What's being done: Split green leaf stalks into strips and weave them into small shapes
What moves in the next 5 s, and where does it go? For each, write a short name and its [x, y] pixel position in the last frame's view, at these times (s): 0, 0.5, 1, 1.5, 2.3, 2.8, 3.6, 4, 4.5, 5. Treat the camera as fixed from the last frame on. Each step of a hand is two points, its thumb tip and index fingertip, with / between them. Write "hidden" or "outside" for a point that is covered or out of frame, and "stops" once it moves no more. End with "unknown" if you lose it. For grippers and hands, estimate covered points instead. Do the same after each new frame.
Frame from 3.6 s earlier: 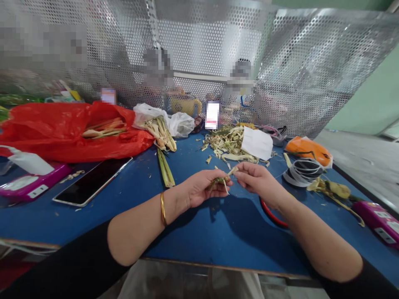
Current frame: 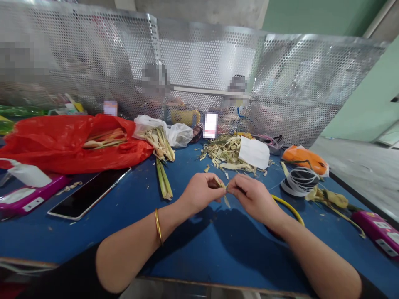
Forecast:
small woven leaf figure: [223, 188] [222, 194] [227, 183] [230, 201] [227, 200] [220, 181] [225, 182] [222, 193] [224, 181] [226, 195]
left hand: [225, 192]/[224, 190] [225, 201]/[224, 203] [233, 188]/[230, 187] [234, 208]/[232, 207] [230, 204]/[229, 205] [224, 185]/[223, 185] [231, 185]/[227, 185] [225, 200]/[225, 200] [230, 185]/[226, 184] [231, 202]/[228, 201]

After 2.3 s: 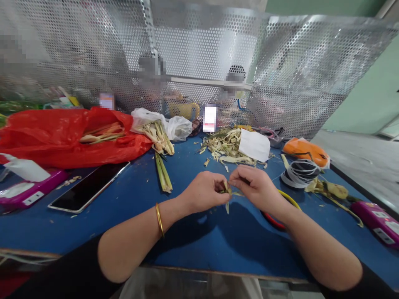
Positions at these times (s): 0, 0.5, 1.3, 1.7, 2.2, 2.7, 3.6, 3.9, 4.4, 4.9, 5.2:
small woven leaf figure: [226, 192] [220, 174] [225, 175] [221, 185] [223, 173] [225, 187] [222, 175] [220, 177] [227, 188] [224, 178] [216, 175]
left hand: [229, 196]/[228, 197] [223, 177]/[222, 177] [230, 178]/[226, 178] [224, 192]/[224, 192] [230, 177]/[225, 176] [230, 194]/[227, 193] [229, 178]/[225, 178] [225, 181]/[223, 183] [233, 193]/[231, 193] [229, 179]/[227, 178] [221, 169]/[221, 171]
right hand: [231, 180]/[234, 187] [226, 179]/[233, 186] [229, 177]/[233, 183] [231, 180]/[232, 187] [228, 176]/[233, 182] [231, 179]/[233, 187] [227, 178]/[234, 186] [229, 182]/[227, 188] [228, 183]/[233, 189] [226, 178]/[234, 186] [233, 168]/[235, 176]

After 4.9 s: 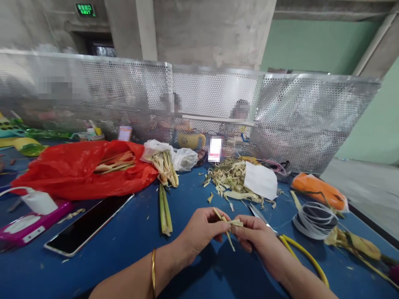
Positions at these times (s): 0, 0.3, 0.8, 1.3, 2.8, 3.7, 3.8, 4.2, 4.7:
small woven leaf figure: [228, 224] [218, 218] [223, 223] [226, 224] [225, 230] [214, 211] [214, 210] [208, 201] [205, 195]
red and yellow scissors: [280, 238] [280, 238] [280, 238] [280, 238] [280, 238] [283, 248] [286, 246] [240, 218] [245, 221]
left hand: [233, 226]/[231, 224] [224, 212]/[224, 214] [227, 218]/[230, 217] [231, 223]/[230, 226] [233, 225]/[228, 232] [218, 205]/[218, 214] [219, 206]/[218, 212] [211, 198]/[208, 202] [204, 193]/[203, 197]
right hand: [229, 224]/[238, 235] [236, 212]/[239, 220] [225, 230]/[222, 224] [232, 216]/[236, 227] [230, 220]/[232, 226] [293, 264]/[282, 232] [288, 265]/[277, 228] [251, 227]/[236, 218] [252, 214]/[238, 227]

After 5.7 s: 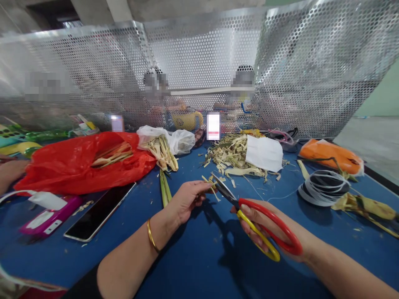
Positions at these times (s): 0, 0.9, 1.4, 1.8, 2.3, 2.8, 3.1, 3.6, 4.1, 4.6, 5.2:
red and yellow scissors: [244, 210] [239, 211] [243, 203] [245, 206] [240, 200] [238, 201] [237, 202] [240, 203] [251, 194] [253, 204] [249, 211]
left hand: [215, 185]/[214, 189] [216, 185]/[212, 190] [215, 183]/[214, 185] [211, 180]/[210, 179] [204, 178]/[204, 177] [205, 182]/[208, 182] [206, 183]/[208, 183] [207, 181]/[208, 182] [216, 184]/[217, 181] [217, 182]/[216, 186] [218, 188]/[218, 192]
right hand: [241, 204]/[236, 216] [228, 218]/[241, 224] [234, 207]/[239, 213] [237, 216]/[237, 197] [242, 210]/[238, 187] [241, 208]/[238, 187] [242, 209]/[238, 188] [241, 208]/[237, 189] [242, 199]/[242, 186] [246, 212]/[242, 197] [242, 223]/[239, 215]

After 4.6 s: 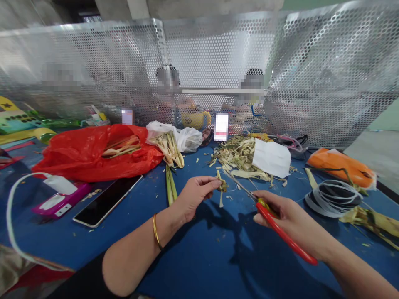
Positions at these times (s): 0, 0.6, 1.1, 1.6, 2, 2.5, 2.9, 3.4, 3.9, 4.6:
small woven leaf figure: [221, 186] [221, 191] [223, 186] [213, 175] [215, 175] [216, 177] [214, 177] [217, 188] [225, 179] hidden
red and yellow scissors: [261, 207] [257, 213] [259, 205] [259, 215] [258, 209] [259, 210] [261, 202] [257, 205] [254, 209] [254, 210]
left hand: [224, 182]/[223, 186] [225, 188]/[225, 192] [225, 182]/[226, 184] [212, 172]/[211, 170] [214, 174]/[213, 173] [216, 176]/[213, 174] [212, 174]/[214, 170] [220, 185]/[218, 181] [212, 163]/[226, 172] [214, 190]/[213, 184]
right hand: [252, 215]/[247, 199] [249, 225]/[244, 217] [249, 213]/[246, 202] [250, 231]/[244, 212] [246, 219]/[247, 208] [249, 219]/[246, 209] [251, 208]/[252, 195] [251, 210]/[253, 198] [248, 218]/[253, 207] [249, 217]/[256, 211]

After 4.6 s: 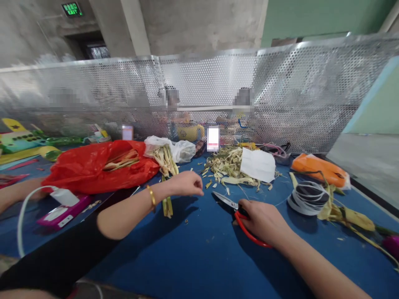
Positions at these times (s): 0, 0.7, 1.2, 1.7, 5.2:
white paper sheet: [257, 164] [257, 164] [257, 164] [257, 164] [267, 172]
left hand: [203, 195]/[201, 189] [204, 184]/[205, 185] [215, 155]/[208, 154] [225, 149]/[220, 151] [248, 179]/[255, 173]

